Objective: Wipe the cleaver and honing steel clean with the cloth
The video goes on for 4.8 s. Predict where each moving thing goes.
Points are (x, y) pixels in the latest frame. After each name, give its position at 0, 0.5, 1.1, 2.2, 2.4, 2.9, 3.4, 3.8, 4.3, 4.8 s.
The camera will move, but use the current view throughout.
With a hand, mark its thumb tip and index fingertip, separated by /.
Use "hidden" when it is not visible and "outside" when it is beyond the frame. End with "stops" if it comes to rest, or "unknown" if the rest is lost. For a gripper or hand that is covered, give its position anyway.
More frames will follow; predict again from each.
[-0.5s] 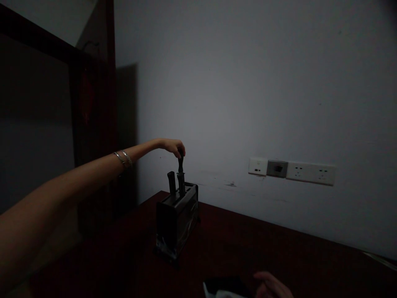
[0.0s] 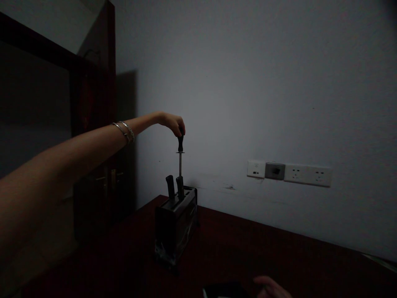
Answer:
honing steel with black handle: (181, 160) (193, 145) (232, 183) (273, 254) (274, 253) (279, 265) (279, 281) (276, 283) (267, 288) (267, 286)
black and white cloth: (222, 291) (222, 291) (222, 291) (222, 291) (222, 291) (222, 291) (222, 291) outside (240, 282) outside
left hand: (180, 136)/(185, 136) (192, 115)/(197, 115) (229, 156)/(234, 152) outside outside outside (211, 283)/(219, 284) outside/(213, 292) (232, 249)/(230, 253) (254, 274)/(260, 276)

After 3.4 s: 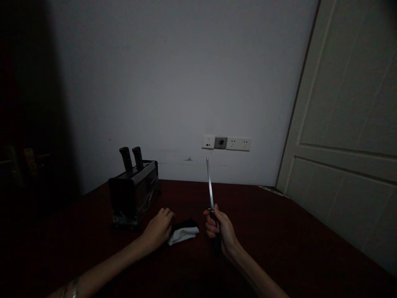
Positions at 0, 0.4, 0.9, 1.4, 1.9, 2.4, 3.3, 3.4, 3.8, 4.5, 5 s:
honing steel with black handle: (212, 201) (210, 203) (204, 207) (205, 206) (200, 202) (202, 196) (201, 214) (199, 214) (196, 214) (205, 186) (203, 180)
black and white cloth: (184, 232) (184, 234) (187, 208) (199, 211) (203, 217) (205, 214) (200, 187) (199, 184) (192, 167) (204, 189) (204, 191)
left hand: (168, 225)/(175, 223) (174, 233)/(170, 232) (185, 196)/(183, 200) (198, 203)/(201, 204) (204, 219)/(206, 217) (207, 214)/(210, 211) (202, 185)/(203, 186) (199, 181)/(200, 182) (191, 161)/(192, 165) (204, 191)/(205, 190) (205, 195)/(207, 192)
right hand: (215, 204)/(206, 214) (212, 207)/(205, 218) (209, 211)/(201, 222) (210, 210)/(200, 221) (208, 214)/(202, 227) (208, 213)/(204, 226) (206, 217)/(196, 228) (204, 219)/(195, 230) (201, 218)/(192, 231) (208, 187)/(204, 197) (207, 191)/(202, 199)

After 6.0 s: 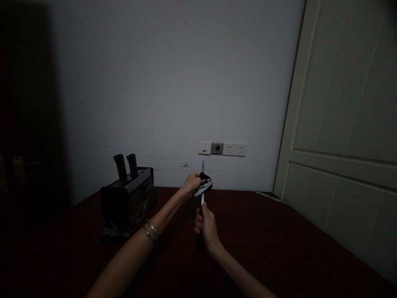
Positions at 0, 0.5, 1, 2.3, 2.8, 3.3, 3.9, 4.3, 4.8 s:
honing steel with black handle: (203, 199) (197, 201) (193, 202) (201, 183) (194, 203) (191, 204) (194, 195) (199, 194) (200, 193)
black and white cloth: (204, 184) (194, 171) (185, 160) (203, 195) (194, 176) (180, 170) (187, 199) (191, 199) (196, 204)
right hand: (206, 201)/(198, 212) (201, 203)/(193, 215) (196, 203)/(191, 217) (205, 195)/(199, 207) (197, 203)/(191, 217) (192, 206)/(187, 220) (197, 200)/(192, 211) (200, 199)/(200, 207) (201, 200)/(201, 209)

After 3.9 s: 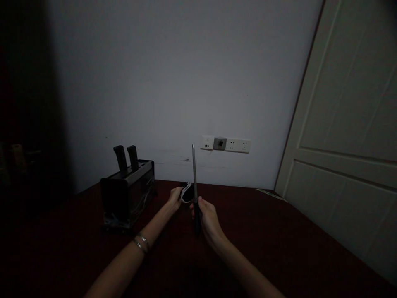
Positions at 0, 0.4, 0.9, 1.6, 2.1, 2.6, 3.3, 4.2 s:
honing steel with black handle: (195, 190) (200, 189) (201, 188) (204, 178) (199, 196) (198, 193) (205, 184) (204, 173)
black and white cloth: (187, 193) (192, 193) (197, 199) (204, 191) (198, 168) (188, 161) (201, 197) (203, 186)
left hand: (184, 184)/(186, 185) (193, 189)/(194, 191) (200, 200)/(204, 197) (209, 188)/(209, 189) (199, 158)/(199, 161) (187, 156)/(188, 159) (204, 193)/(205, 197) (207, 179)/(206, 183)
right hand: (199, 195)/(192, 206) (201, 194)/(201, 202) (202, 196)/(202, 204) (204, 197)/(205, 204) (200, 201)/(199, 209) (199, 199)/(200, 206) (205, 193)/(208, 199) (205, 195)/(204, 203)

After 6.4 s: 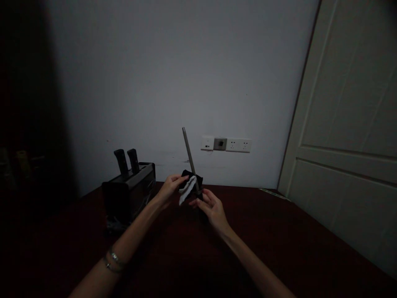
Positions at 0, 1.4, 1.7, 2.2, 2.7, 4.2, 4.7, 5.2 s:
honing steel with black handle: (194, 174) (197, 179) (196, 180) (201, 177) (195, 177) (198, 183) (200, 184) (204, 183)
black and white cloth: (189, 186) (192, 200) (189, 201) (186, 192) (193, 199) (196, 202) (192, 203) (189, 199)
left hand: (190, 177)/(190, 180) (198, 195)/(199, 194) (195, 195)/(196, 195) (190, 190)/(191, 185) (199, 195)/(200, 192) (198, 199)/(198, 197) (197, 196)/(197, 197) (195, 192)/(194, 193)
right hand: (197, 200)/(198, 192) (200, 202)/(203, 200) (199, 204)/(203, 202) (205, 196)/(202, 201) (203, 199)/(200, 205) (205, 198)/(202, 206) (207, 199)/(202, 213) (208, 196)/(202, 212)

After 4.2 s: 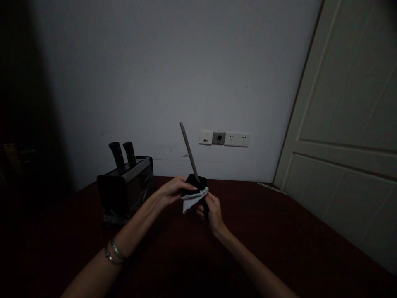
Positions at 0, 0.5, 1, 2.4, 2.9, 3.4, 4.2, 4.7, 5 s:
honing steel with black handle: (196, 175) (199, 177) (202, 175) (199, 171) (197, 177) (199, 178) (196, 173) (198, 168) (195, 158)
black and white cloth: (195, 194) (190, 195) (187, 191) (191, 188) (189, 192) (189, 189) (185, 215) (182, 237) (182, 237)
left hand: (197, 191)/(196, 190) (195, 189)/(195, 189) (193, 185)/(192, 186) (195, 186)/(196, 189) (193, 188)/(193, 189) (201, 183)/(199, 185) (194, 220)/(192, 217) (183, 204)/(190, 191) (161, 174)/(169, 164)
right hand: (204, 191)/(201, 198) (205, 192)/(200, 205) (207, 189)/(201, 204) (200, 192)/(194, 195) (201, 195)/(197, 202) (203, 193)/(195, 203) (202, 190)/(192, 201) (201, 187)/(190, 194) (197, 182)/(186, 191)

